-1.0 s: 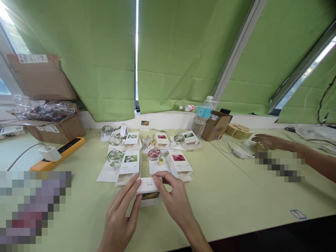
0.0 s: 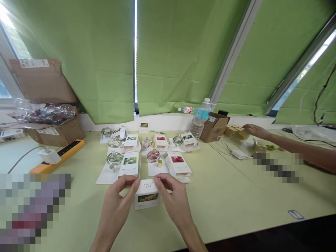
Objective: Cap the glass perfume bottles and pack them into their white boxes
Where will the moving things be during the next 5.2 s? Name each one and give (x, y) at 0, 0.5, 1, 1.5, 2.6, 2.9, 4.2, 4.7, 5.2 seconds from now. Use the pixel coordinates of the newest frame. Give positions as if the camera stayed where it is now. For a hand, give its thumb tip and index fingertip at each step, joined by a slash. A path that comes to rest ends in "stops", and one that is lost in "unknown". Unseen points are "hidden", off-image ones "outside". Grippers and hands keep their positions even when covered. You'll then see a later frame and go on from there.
white box with amber picture: (146, 195) (147, 195) (147, 195) (146, 194) (153, 126) (148, 125) (144, 128) stops
left hand: (140, 181)/(139, 185) (140, 180)/(139, 188) (141, 179)/(141, 184) (144, 201)/(144, 187) (141, 209)/(145, 198) unknown
right hand: (157, 178)/(154, 181) (157, 177)/(153, 181) (155, 177)/(152, 180) (156, 177)/(151, 182) (153, 126)/(155, 120) (148, 124)/(150, 120) (153, 124)/(155, 125) (178, 144)/(176, 150) (161, 164)/(159, 160)

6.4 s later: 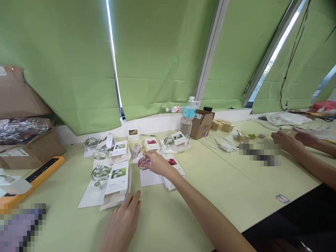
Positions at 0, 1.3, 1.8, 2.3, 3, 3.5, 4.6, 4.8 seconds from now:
gold bottle cap: (140, 202) (131, 203) stops
pink glass perfume bottle: (144, 162) (144, 194) stops
white box with red rose picture: (174, 168) (171, 176) (168, 171) (167, 172) (167, 172) (168, 167) (139, 164) (136, 168)
left hand: (135, 203)/(140, 194) (136, 210)/(132, 197) (138, 214)/(135, 222) (140, 217)/(137, 225) (140, 217)/(135, 232) (140, 218)/(136, 233) (123, 175)/(132, 162) (116, 175)/(128, 162)
right hand: (146, 165)/(143, 157) (162, 161)/(160, 163) (162, 176)/(173, 162) unknown

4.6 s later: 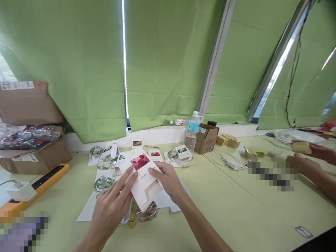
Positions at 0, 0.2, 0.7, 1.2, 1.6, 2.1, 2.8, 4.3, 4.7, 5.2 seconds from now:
white box with red rose picture: (143, 178) (139, 182) (140, 182) (138, 186) (137, 188) (136, 190) (134, 186) (125, 188) (124, 195) (109, 197)
left hand: (127, 188)/(138, 175) (121, 188)/(134, 175) (122, 190)/(133, 174) (118, 189)/(129, 178) (117, 190)/(124, 181) (119, 190)/(124, 184) (123, 191)/(126, 179) (121, 185)/(124, 172) (113, 209)/(126, 176) (94, 193)/(105, 171)
right hand: (150, 169)/(145, 167) (149, 169)/(142, 162) (154, 169)/(148, 160) (154, 173)/(146, 163) (152, 177)/(144, 167) (155, 175)/(143, 167) (136, 206)/(143, 169) (145, 186)/(143, 197) (145, 189)/(142, 200) (144, 190)/(138, 200)

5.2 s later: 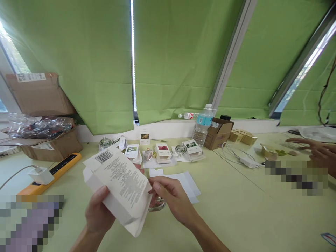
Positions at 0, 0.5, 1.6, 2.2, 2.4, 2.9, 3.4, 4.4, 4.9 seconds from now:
white box with red rose picture: (121, 188) (116, 181) (128, 188) (143, 183) (144, 183) (146, 184) (150, 187) (152, 196) (150, 198)
left hand: (106, 183)/(116, 162) (113, 173)/(117, 158) (137, 181)/(133, 166) (146, 191)/(143, 166) (147, 194)/(141, 165) (154, 200)/(135, 162) (143, 184)/(139, 162) (143, 182)/(140, 163) (143, 182)/(144, 171)
right hand: (155, 183)/(148, 192) (157, 182)/(151, 180) (141, 206)/(143, 175) (153, 191)/(152, 166) (153, 196)/(150, 169) (141, 207)/(143, 175) (160, 180)/(155, 165) (162, 177)/(159, 165) (161, 178)/(160, 168)

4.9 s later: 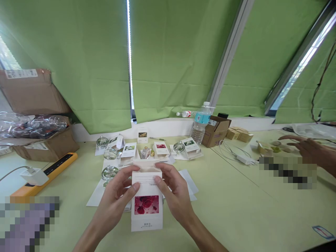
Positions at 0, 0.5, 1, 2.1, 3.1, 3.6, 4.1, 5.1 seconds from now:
white box with red rose picture: (147, 197) (149, 200) (148, 200) (145, 205) (138, 209) (137, 209) (134, 204) (139, 173)
left hand: (139, 182)/(140, 170) (143, 186)/(144, 171) (143, 185)/(139, 170) (140, 185)/(143, 170) (137, 182)/(140, 169) (137, 180)/(138, 168) (132, 173)/(132, 165) (134, 180)/(131, 167)
right hand: (158, 177)/(157, 167) (164, 174)/(157, 169) (159, 176)/(154, 172) (156, 180)/(153, 170) (158, 177)/(150, 173) (156, 179)/(149, 173) (158, 187)/(147, 173) (153, 190)/(149, 172)

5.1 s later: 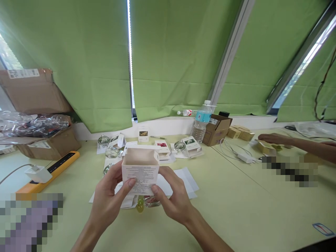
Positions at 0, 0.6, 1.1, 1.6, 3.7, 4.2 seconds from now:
white box with red rose picture: (141, 170) (123, 191) (108, 221) (112, 218) stops
white cardboard insert: (180, 179) (180, 179) (180, 179) (180, 179) (169, 151) (154, 158)
left hand: (135, 177)/(132, 165) (116, 196)/(113, 181) (101, 230)/(99, 209) (103, 234)/(101, 210) (104, 163)/(106, 158) (127, 158)/(128, 152)
right hand: (154, 187)/(150, 169) (161, 174)/(154, 171) (140, 211)/(144, 212) (141, 209)/(144, 209) (192, 153)/(190, 156) (179, 157)/(177, 159)

